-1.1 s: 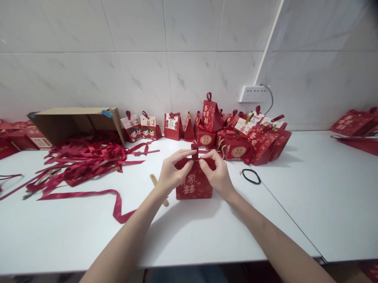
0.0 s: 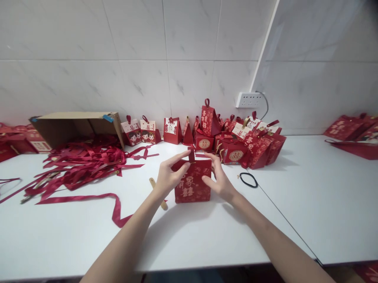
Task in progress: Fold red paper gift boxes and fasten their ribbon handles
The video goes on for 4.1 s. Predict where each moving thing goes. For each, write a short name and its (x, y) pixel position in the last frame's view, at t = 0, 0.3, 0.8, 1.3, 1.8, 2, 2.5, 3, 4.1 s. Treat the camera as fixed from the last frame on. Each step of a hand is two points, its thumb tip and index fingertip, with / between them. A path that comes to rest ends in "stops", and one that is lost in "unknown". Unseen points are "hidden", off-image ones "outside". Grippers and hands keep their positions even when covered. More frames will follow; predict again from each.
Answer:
red gift box with gold characters and flowers: (193, 182) (204, 156) (204, 156) (200, 168) (209, 166) (204, 164) (191, 156) (201, 160) (209, 161)
left hand: (190, 163)/(190, 150) (189, 163)/(177, 147) (193, 170)/(182, 150) (182, 155)/(191, 164) (191, 171)/(194, 150) (197, 176)/(194, 148) (176, 150)/(181, 154) (200, 184)/(186, 153) (205, 181)/(205, 166)
right hand: (201, 176)/(202, 157) (216, 159)/(219, 151) (221, 161)/(221, 154) (219, 153)/(212, 163) (213, 158)/(206, 164) (213, 159)/(206, 161) (210, 160)/(212, 158) (214, 163)/(218, 155) (230, 153)/(226, 149)

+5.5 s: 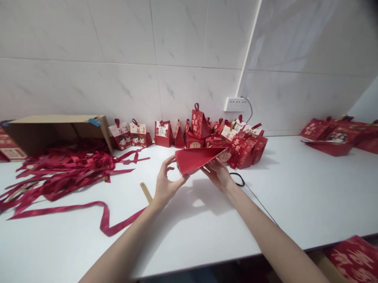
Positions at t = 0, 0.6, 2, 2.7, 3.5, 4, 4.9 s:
red gift box with gold characters and flowers: (197, 160) (195, 169) outside hidden hidden hidden hidden
red and cream gift box with cartoon couple: (139, 135) (139, 135) (139, 135) (139, 135) (138, 135) (141, 136) (183, 179)
left hand: (187, 174)/(177, 156) (190, 175)/(181, 179) (193, 187)/(186, 189) (189, 187)/(186, 198) (146, 148)/(140, 145) (142, 135)/(138, 133) (159, 161)/(167, 156)
right hand: (208, 162)/(211, 157) (196, 163)/(189, 163) outside (207, 201)/(208, 208) (186, 190)/(186, 196) unknown

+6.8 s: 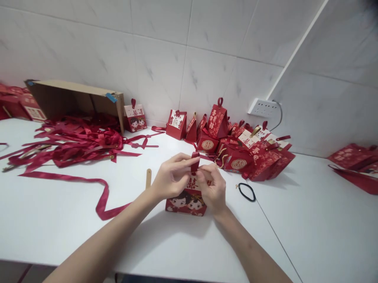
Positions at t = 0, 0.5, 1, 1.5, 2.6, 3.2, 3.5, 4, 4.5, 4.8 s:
red and cream gift box with cartoon couple: (187, 195) (187, 196) (187, 194) (186, 196) (186, 196) (186, 194) (186, 194) (215, 158) (217, 167) (202, 159)
left hand: (187, 172)/(204, 159) (190, 170)/(203, 160) (188, 171)/(204, 160) (189, 169)/(202, 163) (190, 168)/(198, 166) (187, 171)/(200, 161) (187, 171)/(199, 162) (193, 165)/(181, 146) (200, 182)/(195, 152) (181, 152)/(180, 149)
right hand: (199, 172)/(198, 172) (199, 172)/(197, 171) (199, 172)/(198, 172) (198, 173)/(198, 173) (197, 173)/(196, 173) (198, 172)/(197, 173) (198, 176)/(199, 166) (231, 158)/(234, 151) (237, 163)/(231, 155) (225, 158)/(218, 154)

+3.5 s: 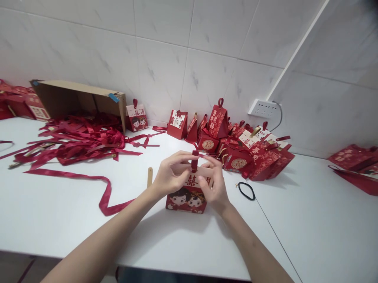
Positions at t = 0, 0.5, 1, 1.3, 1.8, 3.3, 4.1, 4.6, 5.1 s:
red and cream gift box with cartoon couple: (187, 192) (215, 158) (218, 166) (203, 159) (199, 158) (204, 161) (190, 141) (199, 151) (190, 174)
left hand: (188, 170)/(200, 161) (194, 164)/(182, 145) (200, 180)/(196, 152) (182, 152)/(181, 149) (183, 153)/(181, 157) (196, 173)/(188, 146) (177, 152)/(173, 149) (185, 166)/(179, 156) (189, 160)/(188, 156)
right hand: (199, 175)/(199, 165) (231, 158)/(234, 151) (237, 163)/(231, 155) (225, 158)/(218, 154) (218, 160)/(216, 166) (220, 161)/(220, 158) unknown

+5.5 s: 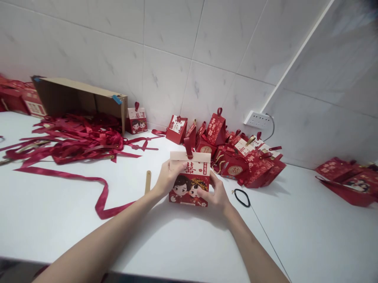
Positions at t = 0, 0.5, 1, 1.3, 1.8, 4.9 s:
red and cream gift box with cartoon couple: (190, 180) (204, 164) (209, 164) (199, 167) (200, 165) hidden
left hand: (187, 163)/(188, 159) (185, 161)/(182, 154) (198, 173)/(189, 155) (191, 163)/(190, 161) (191, 168)/(184, 154) (193, 186)/(185, 188)
right hand: (195, 189)/(196, 174) (208, 175)/(208, 165) (213, 177)/(208, 165) (215, 164)/(204, 173) (211, 172)/(212, 162) unknown

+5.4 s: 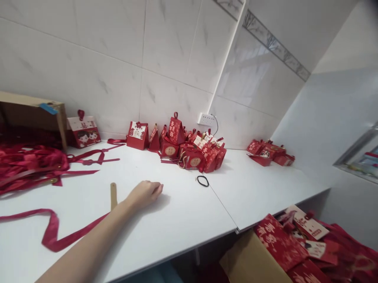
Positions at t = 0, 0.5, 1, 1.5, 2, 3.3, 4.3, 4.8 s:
red gift box with gold characters and flowers: (211, 158) (211, 158) (211, 158) (162, 163) (157, 178) (161, 190) stops
left hand: (161, 185)/(156, 198) (161, 186)/(155, 198) (158, 184)/(153, 196) (151, 173)/(146, 163) (151, 175)/(151, 174) (158, 171)/(165, 166) (161, 173)/(168, 165) (161, 173)/(168, 166)

